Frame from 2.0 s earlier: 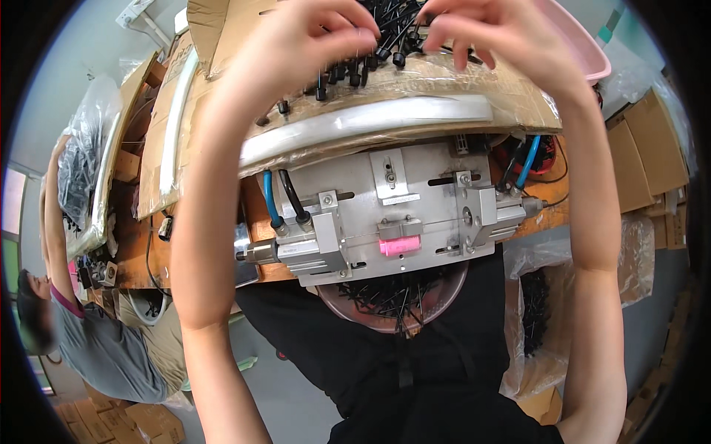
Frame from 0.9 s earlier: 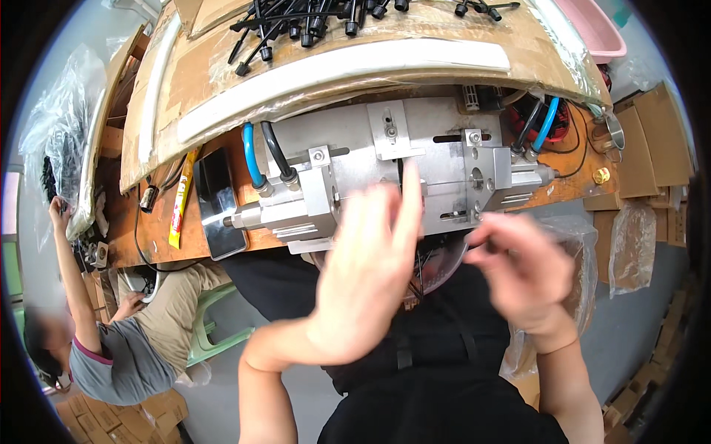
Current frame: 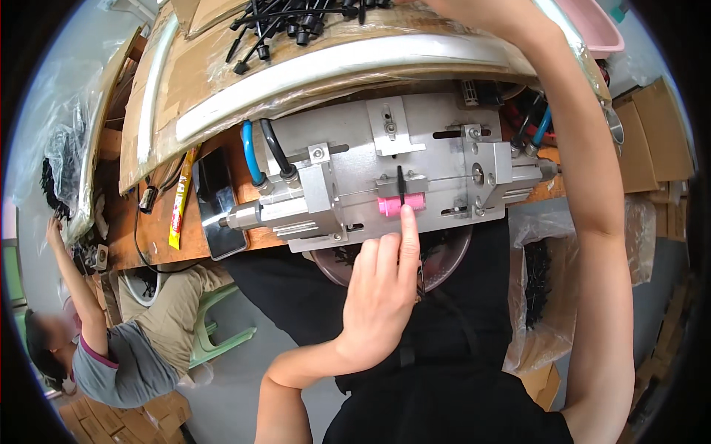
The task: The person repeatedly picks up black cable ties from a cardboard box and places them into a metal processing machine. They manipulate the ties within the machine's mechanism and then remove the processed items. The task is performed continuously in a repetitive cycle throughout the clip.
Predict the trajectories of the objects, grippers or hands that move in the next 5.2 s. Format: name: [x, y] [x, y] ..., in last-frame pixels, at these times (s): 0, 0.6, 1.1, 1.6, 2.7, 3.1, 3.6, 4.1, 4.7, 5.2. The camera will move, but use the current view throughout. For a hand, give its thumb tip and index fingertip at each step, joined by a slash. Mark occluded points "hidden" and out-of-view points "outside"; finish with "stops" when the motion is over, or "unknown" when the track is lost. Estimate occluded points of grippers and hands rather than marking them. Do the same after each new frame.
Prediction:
black cable tie: [402, 189] [408, 210] hidden hidden hidden hidden hidden hidden hidden hidden
black cable tie: hidden [418, 203] [398, 197] hidden hidden hidden hidden hidden hidden hidden
black cable tie: hidden hidden [358, 15] [404, 181] hidden hidden hidden hidden hidden hidden
black cable tie: hidden hidden hidden hidden hidden hidden [518, 104] [406, 194] hidden hidden
left hand: [403, 262]/[406, 205] [380, 29]/[398, 2] [349, 75]/[366, 48] [395, 255]/[405, 200] [357, 13]/[366, 3] [382, 260]/[394, 202] [388, 253]/[398, 189] [396, 8]/[396, 4] outside [395, 256]/[405, 203]
right hand: outside [420, 259]/[421, 215] [454, 189]/[444, 142] outside [485, 54]/[470, 32] outside [505, 200]/[514, 151] [410, 248]/[408, 203] outside unknown

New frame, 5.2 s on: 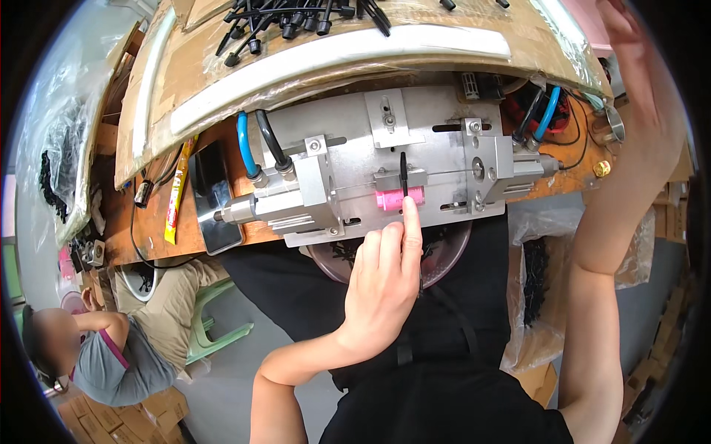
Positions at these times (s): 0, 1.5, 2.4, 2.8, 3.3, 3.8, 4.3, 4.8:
black cable tie: hidden outside [402, 173] hidden hidden hidden hidden hidden
black cable tie: hidden hidden [602, 65] [412, 193] [396, 191] hidden hidden hidden
black cable tie: hidden hidden hidden hidden [358, 151] [407, 173] hidden hidden
black cable tie: hidden hidden hidden hidden hidden hidden [402, 189] [405, 213]
black cable tie: hidden hidden hidden hidden hidden hidden [263, 32] [373, 154]
left hand: [394, 252]/[405, 198] outside [404, 247]/[412, 188] [370, 30]/[338, 24] [369, 237]/[366, 183] [395, 246]/[411, 191] [255, 45]/[263, 26] [369, 241]/[366, 175]

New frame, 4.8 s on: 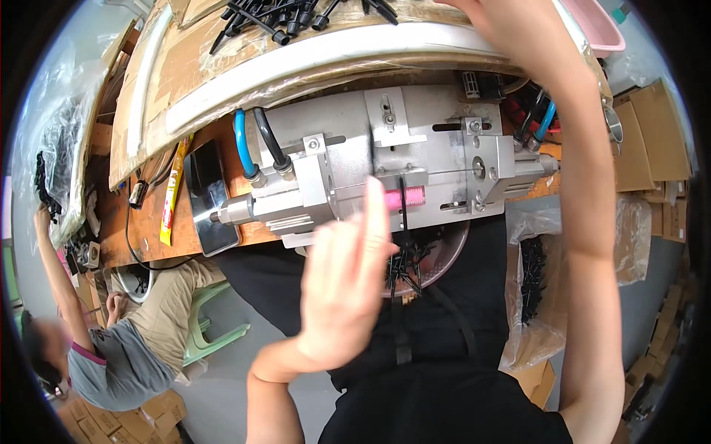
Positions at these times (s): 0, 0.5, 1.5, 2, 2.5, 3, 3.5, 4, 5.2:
black cable tie: [372, 153] [396, 171] hidden hidden hidden hidden hidden hidden hidden
black cable tie: hidden hidden [399, 180] [404, 216] hidden hidden hidden hidden hidden
black cable tie: hidden hidden hidden hidden [256, 63] [207, 144] [264, 159] [401, 177] [394, 221]
black cable tie: hidden hidden hidden hidden hidden hidden hidden [609, 188] [403, 190]
left hand: [367, 241]/[365, 174] [399, 239]/[405, 181] [390, 256]/[402, 196] [374, 193]/[374, 122] [266, 70]/[261, 57] [241, 211]/[233, 186] [287, 229]/[286, 208] [391, 252]/[403, 195] [357, 281]/[356, 218]
right hand: outside [531, 111]/[529, 48] outside [591, 39]/[572, 29] [407, 246]/[403, 205] [531, 204]/[538, 191] [524, 179]/[531, 163] [604, 223]/[604, 202] [407, 247]/[405, 201]

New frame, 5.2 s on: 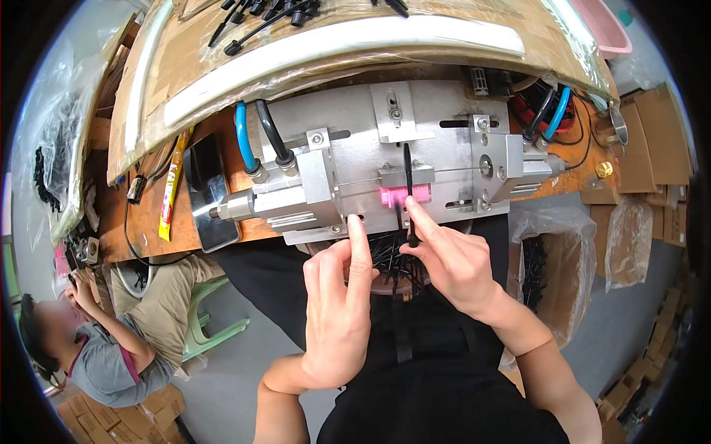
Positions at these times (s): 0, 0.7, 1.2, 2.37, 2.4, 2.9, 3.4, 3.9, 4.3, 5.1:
black cable tie: [261, 28] [289, 21] [272, 21] [407, 168] [407, 167] [415, 181] hidden hidden hidden hidden
black cable tie: hidden hidden hidden [602, 126] [601, 127] [455, 188] [406, 187] hidden hidden hidden
black cable tie: hidden hidden hidden hidden hidden hidden hidden [378, 163] [407, 166] hidden
left hand: [360, 279]/[361, 215] [243, 44]/[249, 29] [247, 86]/[271, 6] [400, 245]/[409, 187] [399, 244]/[409, 186] [330, 128]/[336, 66] outside [375, 248]/[380, 181] [394, 242]/[404, 182] [350, 16]/[352, 2]
right hand: [411, 245]/[410, 198] outside outside [579, 196]/[593, 173] [575, 199]/[590, 177] [442, 251]/[453, 204] [428, 224]/[419, 170] outside outside [413, 246]/[410, 195]

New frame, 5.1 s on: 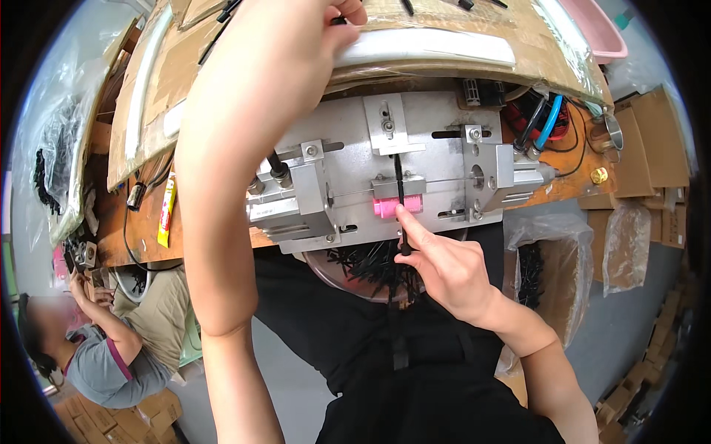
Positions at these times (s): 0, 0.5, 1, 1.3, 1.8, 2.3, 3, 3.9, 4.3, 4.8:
black cable tie: [339, 20] [400, 182] [398, 193] hidden hidden hidden hidden hidden hidden hidden
black cable tie: hidden hidden [451, 253] [395, 196] hidden hidden hidden hidden hidden hidden
black cable tie: hidden hidden hidden [290, 40] [394, 185] [388, 208] hidden hidden hidden hidden
left hand: [340, 31]/[344, 17] [388, 258]/[400, 201] [344, 114]/[350, 58] [297, 49]/[302, 33] [385, 260]/[397, 204] [363, 202]/[369, 144] [323, 229]/[323, 152] [300, 46]/[310, 21] outside outside
right hand: [404, 254]/[400, 204] outside [439, 258]/[447, 219] [397, 250]/[399, 203] outside [511, 166]/[520, 137] [406, 257]/[412, 203] outside outside outside

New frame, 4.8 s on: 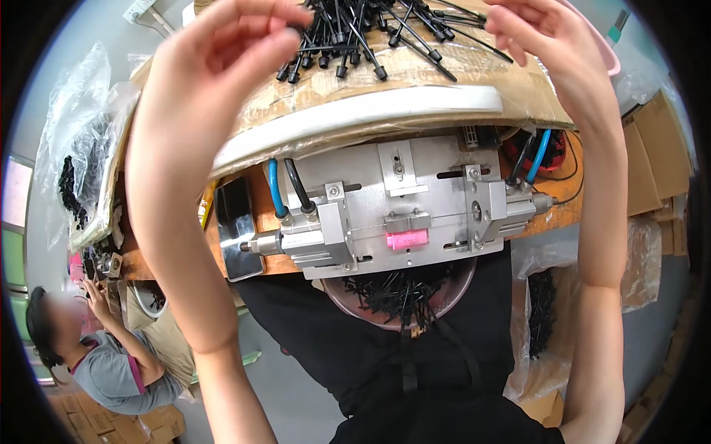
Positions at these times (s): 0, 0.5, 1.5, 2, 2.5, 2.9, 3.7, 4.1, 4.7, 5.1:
black cable tie: [298, 30] [412, 217] hidden hidden hidden hidden hidden hidden hidden hidden
black cable tie: hidden [552, 76] [406, 237] hidden hidden hidden hidden hidden hidden hidden
black cable tie: hidden hidden [374, 167] [415, 216] hidden hidden hidden hidden hidden hidden
black cable tie: hidden hidden hidden hidden hidden [339, 78] [415, 214] [422, 230] hidden hidden
black cable tie: hidden hidden hidden hidden hidden hidden hidden [438, 230] [411, 233] hidden
black cable tie: hidden hidden hidden hidden hidden hidden hidden hidden [383, 190] [413, 215]
left hand: [301, 58]/[305, 30] [403, 288]/[417, 235] [380, 243]/[392, 195] [403, 284]/[417, 232] [289, 55]/[286, 48] [317, 105]/[315, 82] [415, 275]/[419, 231] [371, 166]/[378, 119] [380, 268]/[386, 211] [405, 284]/[415, 231]
right hand: [489, 6]/[488, 7] [580, 119]/[565, 93] [451, 206]/[449, 167] [487, 58]/[481, 52] [420, 284]/[419, 248] [425, 267]/[409, 226] [513, 47]/[509, 31] [431, 283]/[433, 242] [456, 137]/[454, 111] [451, 31]/[449, 27]

